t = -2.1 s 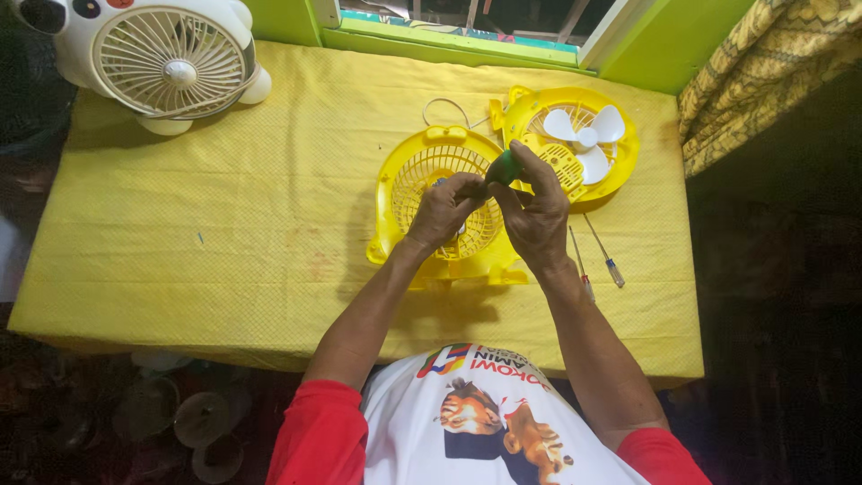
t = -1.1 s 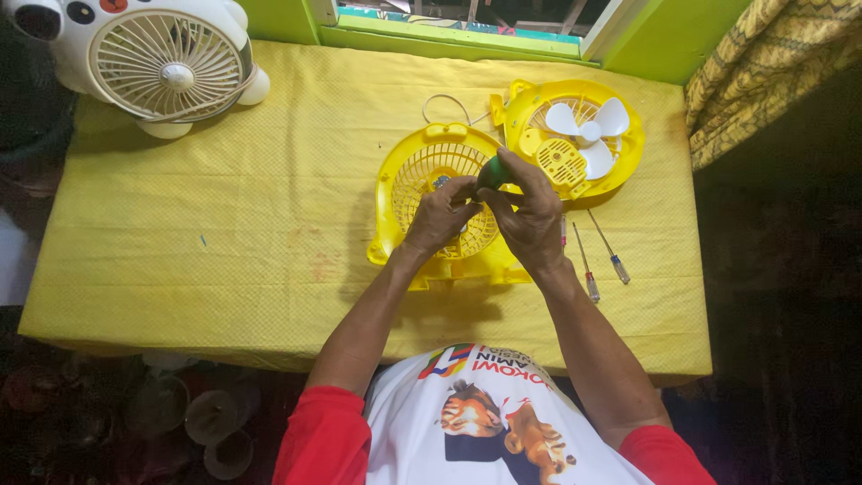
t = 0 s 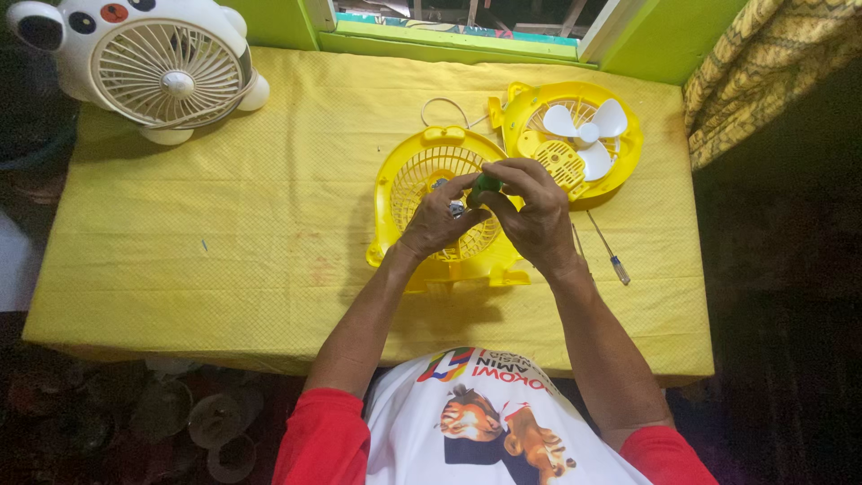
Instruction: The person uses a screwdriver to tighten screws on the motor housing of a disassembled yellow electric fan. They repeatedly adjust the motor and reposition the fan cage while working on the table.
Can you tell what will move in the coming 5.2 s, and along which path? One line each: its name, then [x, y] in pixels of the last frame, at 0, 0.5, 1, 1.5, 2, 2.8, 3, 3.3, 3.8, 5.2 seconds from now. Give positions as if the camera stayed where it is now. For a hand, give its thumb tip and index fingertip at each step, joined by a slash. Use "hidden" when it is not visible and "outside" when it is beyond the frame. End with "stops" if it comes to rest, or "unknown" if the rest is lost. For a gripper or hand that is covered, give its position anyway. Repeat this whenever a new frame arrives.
left hand: [486, 212]/[479, 174] [485, 205]/[477, 161] [487, 207]/[471, 152] [424, 190]/[417, 166] [434, 201]/[436, 186] [437, 211]/[437, 195] [445, 216]/[440, 196] [452, 228]/[446, 199] stops
right hand: [483, 195]/[488, 165] [487, 197]/[483, 166] [486, 199]/[482, 167] [487, 196]/[487, 165] [480, 189]/[488, 156] [484, 186]/[490, 144] [480, 184]/[479, 155] [468, 184]/[478, 146] [468, 183]/[472, 154] [473, 187]/[474, 146]

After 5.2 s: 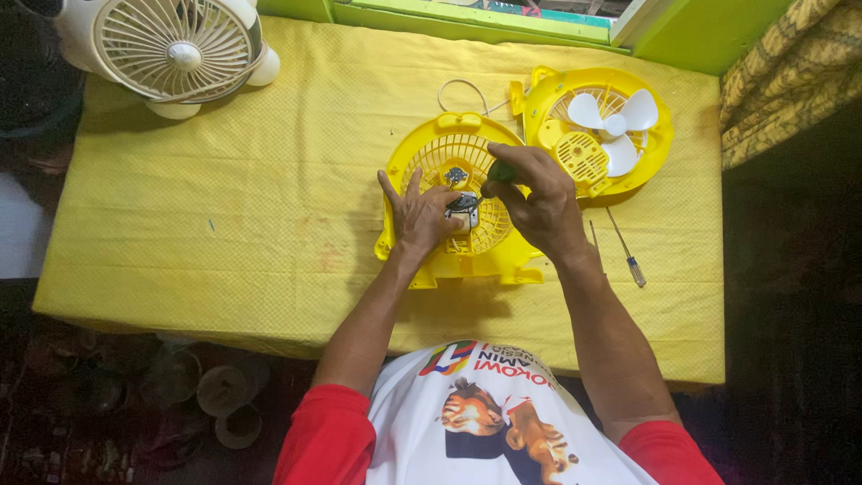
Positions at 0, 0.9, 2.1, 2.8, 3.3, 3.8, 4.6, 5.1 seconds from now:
right hand: [489, 185]/[493, 142] [488, 178]/[499, 146] [478, 177]/[498, 141] [483, 174]/[507, 150] [496, 189]/[508, 151] [480, 182]/[507, 153] [485, 182]/[501, 151] [495, 200]/[502, 145]

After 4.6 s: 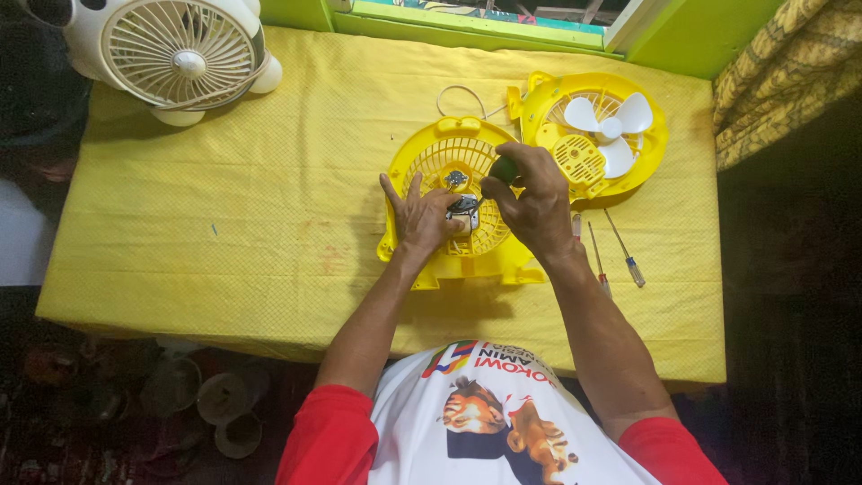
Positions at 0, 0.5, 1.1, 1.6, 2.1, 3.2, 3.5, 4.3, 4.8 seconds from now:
right hand: [484, 180]/[500, 149] [494, 198]/[500, 143] [478, 182]/[496, 152] [490, 188]/[502, 149] [491, 190]/[507, 138] [501, 191]/[498, 143] [487, 182]/[507, 152] [494, 185]/[504, 149] [490, 180]/[519, 149]

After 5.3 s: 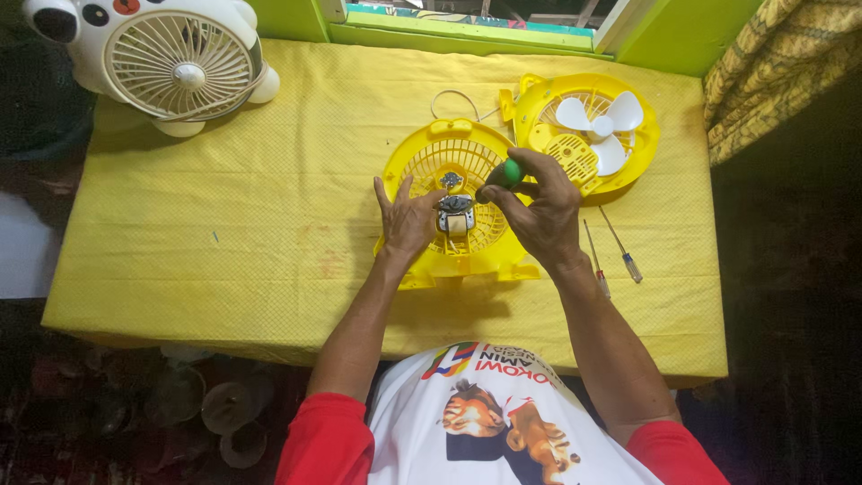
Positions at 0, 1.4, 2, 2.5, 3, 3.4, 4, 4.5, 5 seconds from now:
left hand: [431, 212]/[445, 192] [458, 234]/[453, 207] stops
right hand: [487, 186]/[507, 151] [477, 191]/[497, 153] [487, 189]/[484, 158] [478, 185]/[489, 153] [477, 191]/[481, 150] [483, 192]/[478, 156] [478, 190]/[481, 151] [470, 197]/[477, 155] [479, 193]/[479, 157]

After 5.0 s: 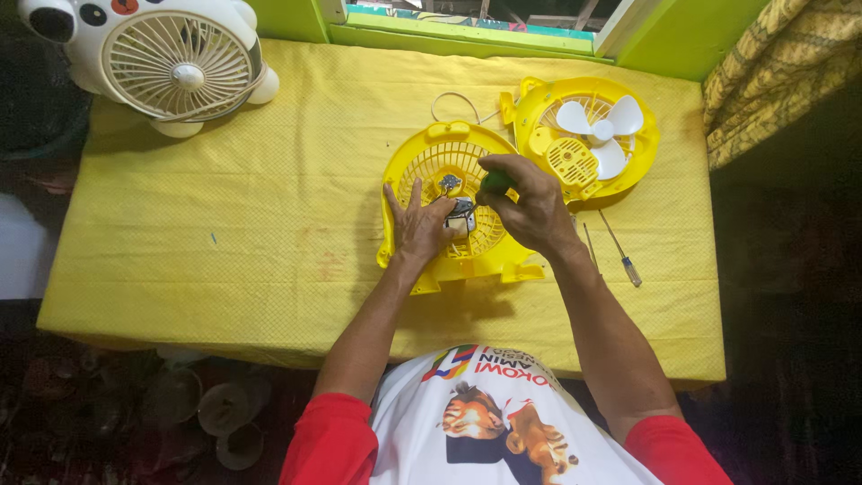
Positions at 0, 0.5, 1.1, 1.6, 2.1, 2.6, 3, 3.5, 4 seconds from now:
left hand: [459, 234]/[456, 210] [462, 232]/[457, 211] [460, 232]/[456, 212] [461, 235]/[456, 212] [459, 233]/[458, 209] [486, 216]/[484, 183] [482, 211]/[484, 186] [481, 209]/[481, 188] [481, 208]/[480, 178]

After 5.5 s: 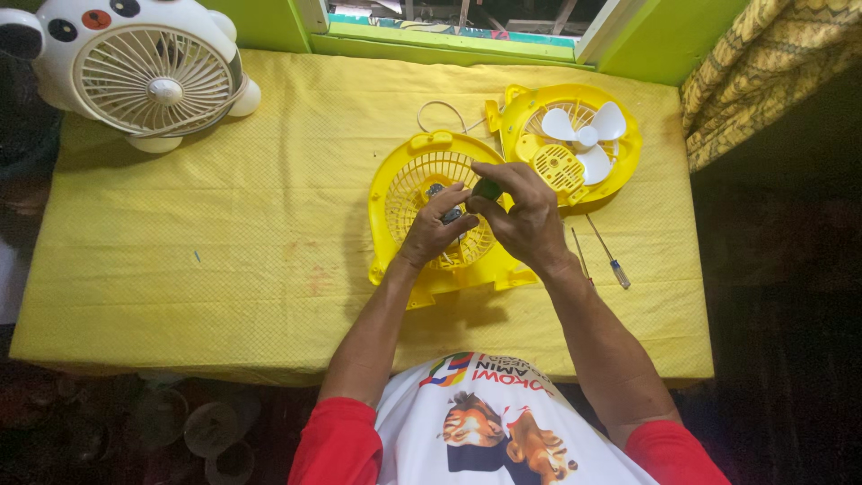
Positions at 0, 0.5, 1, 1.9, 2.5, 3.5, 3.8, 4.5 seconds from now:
left hand: [475, 220]/[471, 192] [478, 216]/[478, 193] [452, 241]/[447, 197] [451, 246]/[448, 198] [450, 249]/[450, 200] stops
right hand: [474, 201]/[475, 164] [476, 206]/[478, 168] [472, 202]/[486, 166] [481, 209]/[475, 176] [477, 211]/[472, 185] [474, 208]/[477, 178] stops

